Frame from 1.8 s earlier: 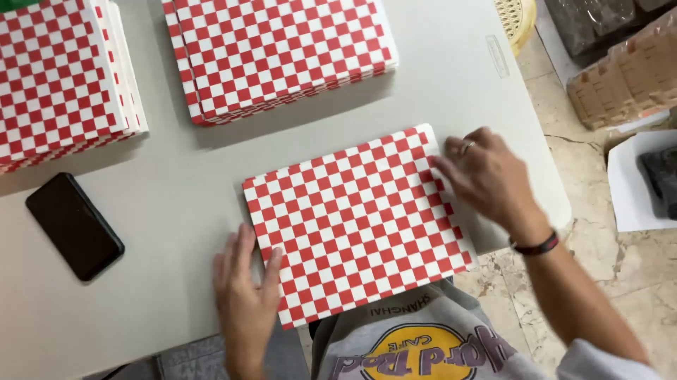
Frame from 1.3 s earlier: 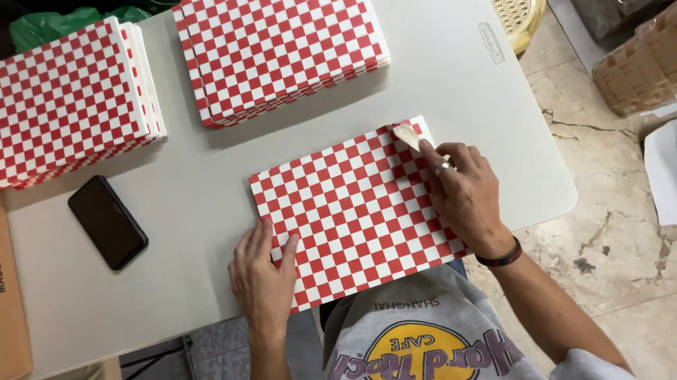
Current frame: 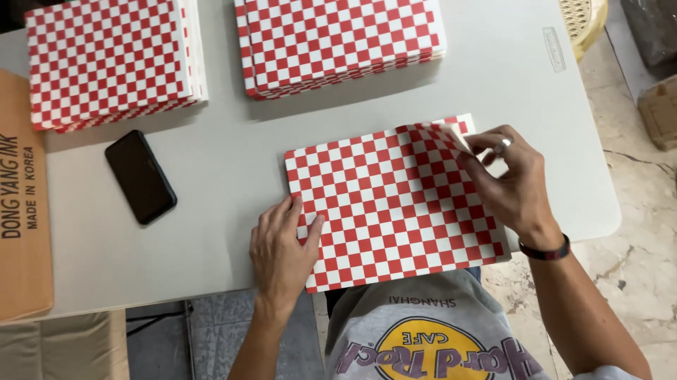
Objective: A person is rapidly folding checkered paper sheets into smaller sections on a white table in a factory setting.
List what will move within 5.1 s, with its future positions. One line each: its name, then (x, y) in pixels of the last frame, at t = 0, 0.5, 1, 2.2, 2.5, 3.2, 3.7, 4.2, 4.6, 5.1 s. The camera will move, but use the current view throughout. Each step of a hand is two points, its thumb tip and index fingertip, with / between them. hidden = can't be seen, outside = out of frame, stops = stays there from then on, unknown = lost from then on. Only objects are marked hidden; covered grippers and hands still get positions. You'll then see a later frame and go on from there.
bunch of red-and-white checkered paper sheets: (391, 206) (389, 201) (372, 225) (389, 236) (401, 228) (406, 182) (385, 175) (397, 201) (384, 227) (399, 217)
left hand: (322, 220)/(300, 200) (276, 197)/(262, 166) (317, 191)/(311, 197) (313, 207)/(314, 211) (305, 233)/(340, 219) (269, 235)/(266, 203) (303, 211)/(291, 182) (325, 192)/(325, 202) (328, 204)/(327, 205) (324, 235)/(327, 198)
right hand: (462, 157)/(461, 142) (499, 162)/(494, 157) (429, 247)/(407, 244) (461, 199)/(424, 183) (459, 172)/(446, 148) (574, 164)/(561, 146) (475, 178)/(470, 151) (458, 163)/(452, 162) (443, 249)/(421, 247) (456, 194)/(467, 210)

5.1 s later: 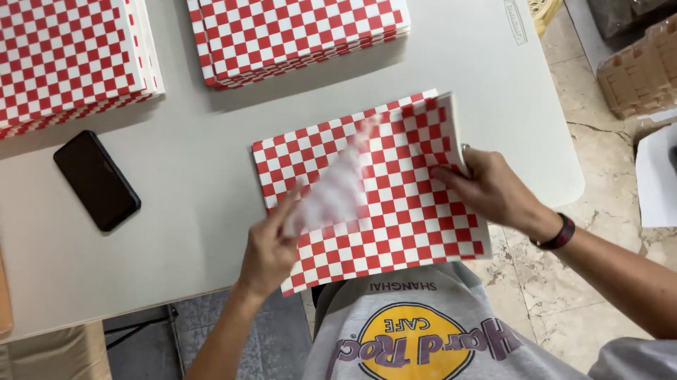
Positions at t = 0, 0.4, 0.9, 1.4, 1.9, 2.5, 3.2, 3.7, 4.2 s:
bunch of red-and-white checkered paper sheets: (376, 201) (375, 198) (358, 212) (374, 215) (392, 212) (380, 223) (369, 221) (366, 212) (363, 215)
left hand: (300, 225)/(300, 187) (306, 212)/(306, 209) (294, 216)/(298, 218) (293, 268)/(315, 202) (307, 257)/(345, 230) (307, 246)/(314, 246) (297, 223)/(294, 214) (294, 213)/(294, 210) (287, 201)/(288, 211)
right hand: (430, 172)/(441, 188) (450, 172)/(440, 166) (443, 201)/(406, 197) (455, 213)/(435, 196) (449, 182)/(452, 190) (451, 202)/(429, 188) (449, 181)/(439, 190) (439, 162)/(433, 162) (439, 176)/(397, 160)

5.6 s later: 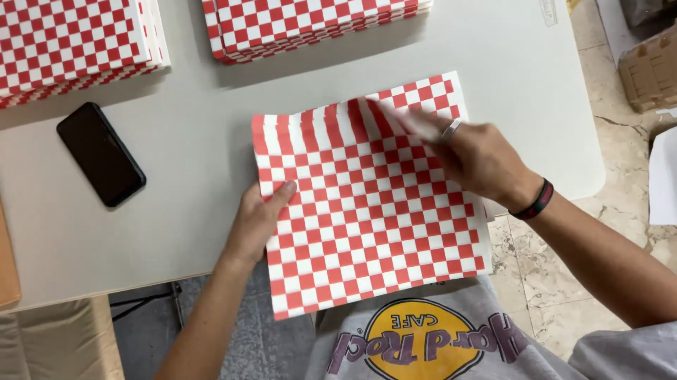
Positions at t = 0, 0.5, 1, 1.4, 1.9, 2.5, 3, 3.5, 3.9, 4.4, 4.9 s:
bunch of red-and-white checkered paper sheets: (370, 208) (368, 205) (381, 199) (374, 197) (376, 201) (387, 164) (370, 157) (374, 171) (393, 169) (387, 170) (381, 169)
left hand: (297, 180)/(296, 185) (291, 179)/(291, 183) (307, 205)/(302, 168) (305, 185)/(304, 181) (310, 192)/(303, 190) (256, 210)/(249, 187) (289, 191)/(268, 153) (295, 190)/(297, 183) (383, 227)/(359, 185) (451, 231)/(453, 220) (444, 211)/(452, 214)
right hand: (437, 142)/(414, 125) (425, 122)/(429, 119) (434, 121)/(432, 104) (431, 125)/(429, 123) (420, 144)/(420, 149) (533, 155)/(537, 123) (456, 140)/(447, 111) (443, 149)/(451, 160) (451, 162)/(444, 160) (470, 117)/(442, 157) (460, 114)/(438, 144)

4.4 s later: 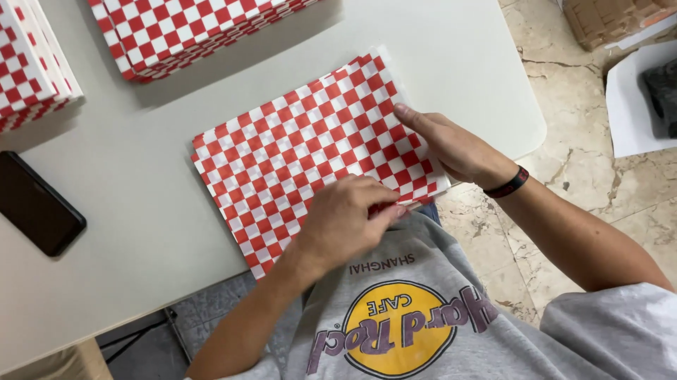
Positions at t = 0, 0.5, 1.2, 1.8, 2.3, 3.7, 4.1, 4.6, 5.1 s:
bunch of red-and-white checkered paper sheets: (323, 164) (315, 165) (316, 167) (319, 165) (318, 166) (310, 181) (305, 173) (301, 167) (239, 140)
left hand: (399, 214)/(400, 201) (382, 198)/(393, 198) (266, 282)/(257, 271) (271, 296)/(264, 280) (261, 288)/(262, 275) (312, 115)/(311, 82) (254, 115)/(265, 105) (183, 216)/(170, 199) (118, 211)/(124, 172)
right hand: (390, 95)/(379, 138) (381, 93)/(373, 125) (390, 138)/(393, 139) (393, 138)/(395, 140) (393, 139)/(396, 139) (377, 116)/(367, 103) (537, 139)/(418, 128) (389, 131)/(386, 118) (340, 101)/(327, 96)

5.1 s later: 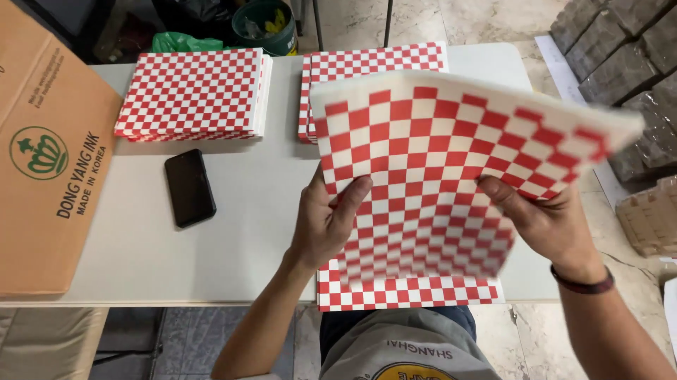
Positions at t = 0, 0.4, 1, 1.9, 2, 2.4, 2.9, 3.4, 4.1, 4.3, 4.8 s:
bunch of red-and-white checkered paper sheets: (428, 174) (422, 260) (432, 272) (427, 251) (419, 262) (429, 262) (432, 258) (430, 264) (440, 269) (437, 268) (431, 268)
left hand: (369, 180)/(370, 167) (391, 218)/(386, 212) (398, 242)/(421, 221) (381, 226)/(391, 188) (374, 231)/(380, 208) (395, 242)/(425, 222) (398, 224)/(395, 229) (397, 219)/(389, 229) (405, 233)/(434, 197) (395, 248)/(432, 234) (387, 227)/(388, 225)
right hand: (480, 178)/(477, 172) (459, 237)/(457, 241) (473, 237)/(469, 237) (480, 244)/(469, 228) (480, 263)/(453, 232) (467, 232)/(466, 243) (472, 224)/(467, 218) (471, 228)/(476, 212) (468, 217)/(467, 220) (488, 245)/(477, 236) (468, 219)/(463, 207)

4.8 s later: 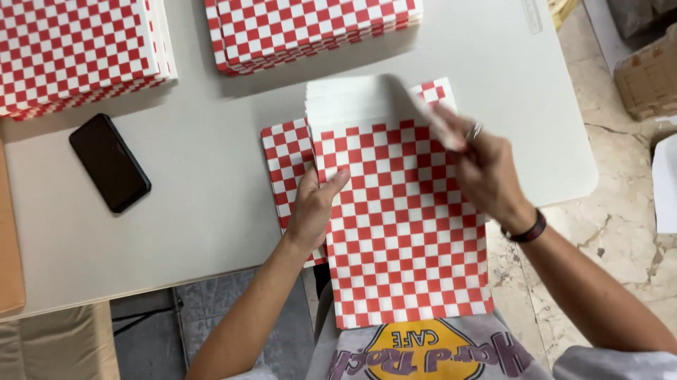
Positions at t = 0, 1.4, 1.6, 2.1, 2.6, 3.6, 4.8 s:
bunch of red-and-white checkered paper sheets: (404, 206) (408, 196) (419, 154) (424, 92) (492, 18) (409, 137) (353, 169)
left hand: (346, 168)/(350, 162) (348, 168)/(353, 162) (338, 147)/(340, 159) (284, 91)/(290, 85) (182, 108)/(277, 79) (295, 196)/(270, 151) (283, 207)/(267, 178)
right hand: (441, 140)/(434, 125) (452, 162)/(445, 160) (496, 139)/(491, 125) (568, 32)/(580, 26) outside (503, 182)/(516, 174) (453, 172)/(464, 186)

